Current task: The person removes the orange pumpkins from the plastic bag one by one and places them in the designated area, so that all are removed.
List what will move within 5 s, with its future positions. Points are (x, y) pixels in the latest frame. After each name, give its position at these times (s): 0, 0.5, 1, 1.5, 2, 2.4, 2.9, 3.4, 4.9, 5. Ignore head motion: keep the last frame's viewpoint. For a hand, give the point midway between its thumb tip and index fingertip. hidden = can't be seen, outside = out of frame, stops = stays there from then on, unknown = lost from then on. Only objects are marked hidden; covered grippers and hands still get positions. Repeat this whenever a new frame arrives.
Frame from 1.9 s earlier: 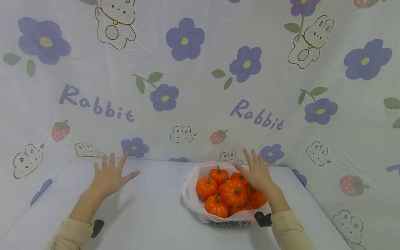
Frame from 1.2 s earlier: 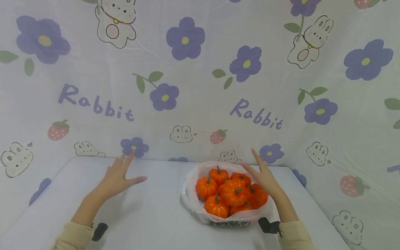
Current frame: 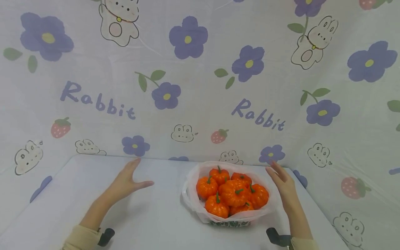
left hand: (156, 166) (160, 167) (165, 167) unknown
right hand: (269, 162) (274, 170) (275, 177) (274, 181) stops

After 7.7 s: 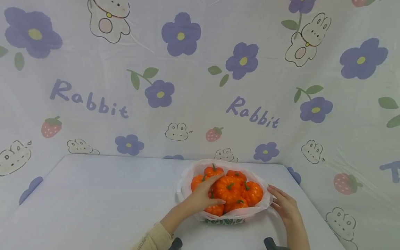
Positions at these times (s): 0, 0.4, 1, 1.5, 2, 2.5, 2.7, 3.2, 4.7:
small orange pumpkin: (227, 189) (222, 184) (207, 176) (194, 172) (176, 168) (152, 163) (141, 162) (117, 165) (95, 174)
left hand: (228, 181) (221, 177) (210, 170) (198, 168) (183, 164) (159, 160) (149, 159) (126, 161) (104, 169)

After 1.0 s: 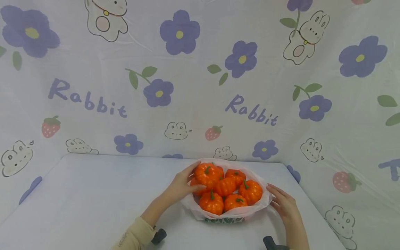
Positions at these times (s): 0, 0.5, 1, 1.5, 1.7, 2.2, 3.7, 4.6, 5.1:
small orange pumpkin: (207, 175) (193, 171) (176, 167) (151, 162) (140, 161) (116, 164) (94, 173) (92, 175) (92, 176)
left hand: (209, 169) (197, 167) (182, 163) (158, 159) (148, 158) (125, 160) (103, 168) unknown

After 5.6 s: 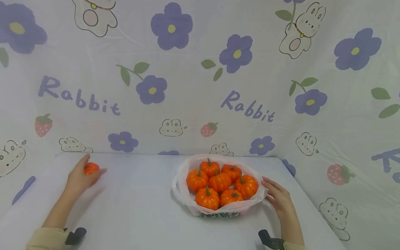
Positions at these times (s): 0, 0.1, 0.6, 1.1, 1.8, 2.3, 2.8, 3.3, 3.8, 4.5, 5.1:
left hand: (112, 157) (115, 157) (130, 159) (144, 161) (169, 166) (178, 167) (186, 169) (192, 173) (202, 179) (209, 182) (210, 185)

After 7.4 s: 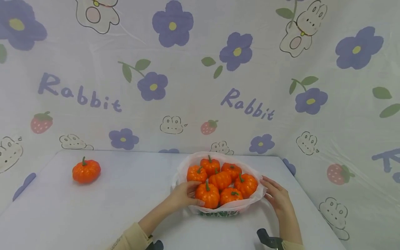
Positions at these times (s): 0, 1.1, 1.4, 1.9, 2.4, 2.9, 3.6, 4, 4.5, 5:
small orange pumpkin: (208, 196) (191, 179) (179, 172) (158, 165) (141, 163) (127, 165) (118, 168) (113, 169) stops
left hand: (208, 186) (193, 172) (183, 167) (163, 161) (147, 160) (135, 160) unknown

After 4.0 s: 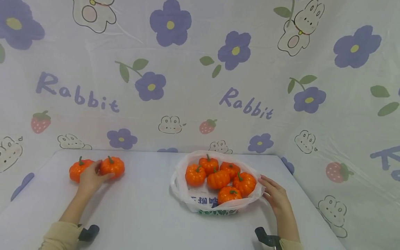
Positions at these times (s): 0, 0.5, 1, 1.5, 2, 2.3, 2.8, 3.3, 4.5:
left hand: (121, 164) (122, 164) (122, 164) (122, 163) (127, 157) (136, 155) (152, 156) (168, 159) (194, 162)

